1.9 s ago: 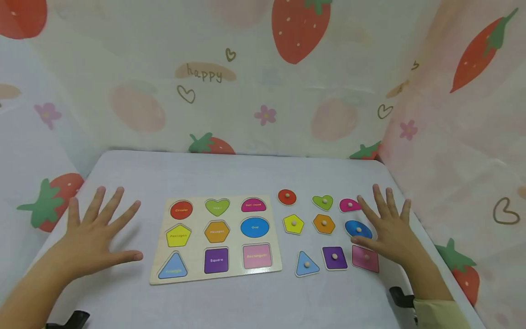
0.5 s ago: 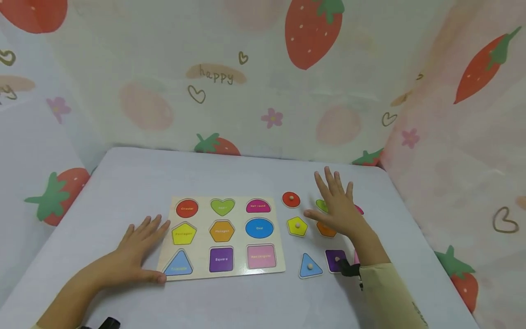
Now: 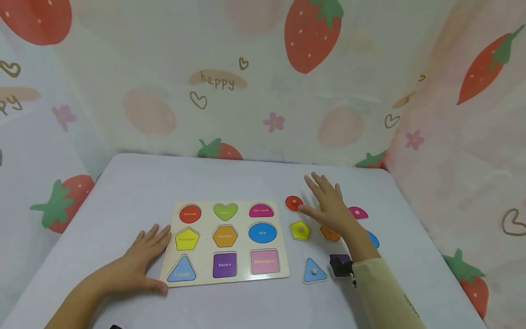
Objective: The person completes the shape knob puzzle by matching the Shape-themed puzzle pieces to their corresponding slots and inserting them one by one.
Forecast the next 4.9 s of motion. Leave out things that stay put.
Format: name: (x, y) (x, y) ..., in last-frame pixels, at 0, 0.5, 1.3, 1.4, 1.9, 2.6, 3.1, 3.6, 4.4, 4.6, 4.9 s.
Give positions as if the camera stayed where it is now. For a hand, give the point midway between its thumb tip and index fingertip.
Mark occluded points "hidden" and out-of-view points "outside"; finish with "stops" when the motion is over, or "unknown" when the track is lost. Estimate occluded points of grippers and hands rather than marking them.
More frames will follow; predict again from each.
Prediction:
red circle puzzle piece: (294, 203) (294, 203) (293, 202) (293, 202) (285, 200) (250, 198) (224, 202) (200, 206) (188, 213) stops
right hand: (295, 191) (288, 193) (287, 199) (287, 199) (280, 196) (247, 196) (223, 199) (201, 202) (189, 207) stops

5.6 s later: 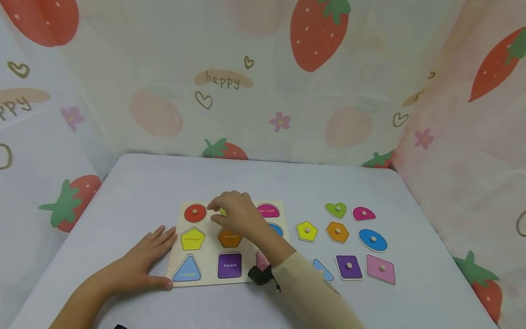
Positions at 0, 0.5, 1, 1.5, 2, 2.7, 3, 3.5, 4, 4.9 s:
green heart puzzle piece: (336, 210) (336, 210) (336, 210) (336, 210) (336, 210) (336, 210) (336, 210) (335, 210) (333, 200) (332, 188)
right hand: (211, 211) (244, 211) (276, 197) (314, 181) (330, 185) (330, 201) (330, 205) (329, 207) (328, 197) (326, 187)

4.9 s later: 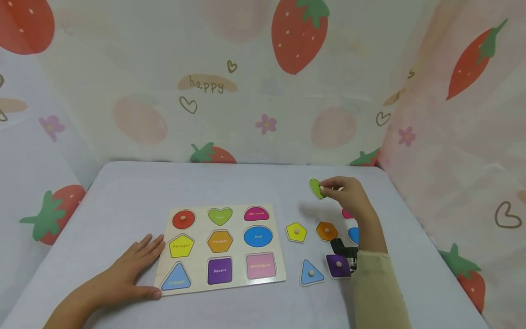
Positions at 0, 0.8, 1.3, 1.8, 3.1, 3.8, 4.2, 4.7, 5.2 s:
green heart puzzle piece: (318, 188) (296, 190) (251, 193) (227, 198) (218, 214) stops
right hand: (314, 187) (292, 189) (252, 191) (229, 194) (220, 208) (219, 210) (219, 209) (233, 192) (277, 187)

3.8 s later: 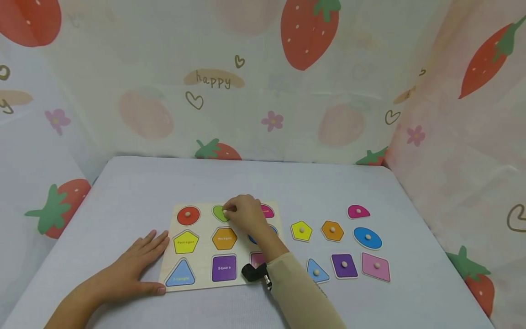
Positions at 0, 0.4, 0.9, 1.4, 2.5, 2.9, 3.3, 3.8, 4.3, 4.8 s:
right hand: (224, 208) (224, 207) (238, 190) (284, 185) (335, 183) (342, 186) (349, 194) (349, 203) (346, 207) (346, 207)

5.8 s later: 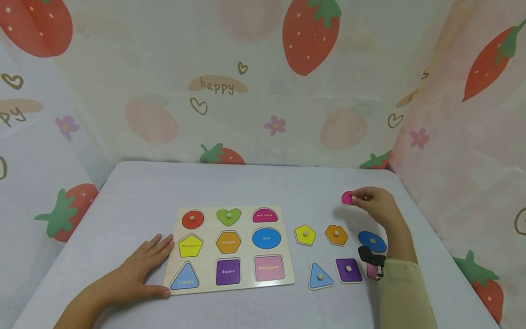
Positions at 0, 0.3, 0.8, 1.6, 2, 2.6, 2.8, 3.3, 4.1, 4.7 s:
magenta semicircle puzzle piece: (351, 197) (344, 192) (332, 189) (285, 199) (267, 207) (263, 212) stops
right hand: (342, 195) (337, 190) (326, 188) (281, 197) (265, 203) (260, 207) (260, 208) (259, 209) (266, 204) (293, 215)

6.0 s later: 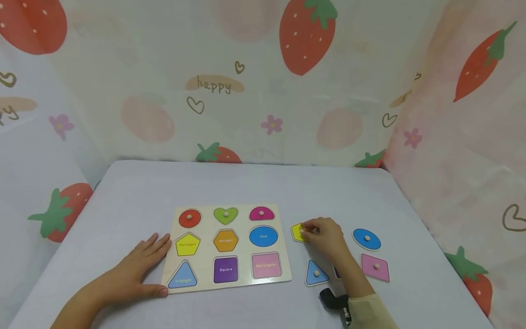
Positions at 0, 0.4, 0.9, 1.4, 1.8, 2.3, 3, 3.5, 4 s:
yellow pentagon puzzle piece: (301, 232) (301, 233) (295, 226) (257, 218) (226, 218) (198, 228) (183, 243) stops
right hand: (296, 225) (295, 225) (290, 221) (257, 212) (229, 213) (202, 221) (189, 233) stops

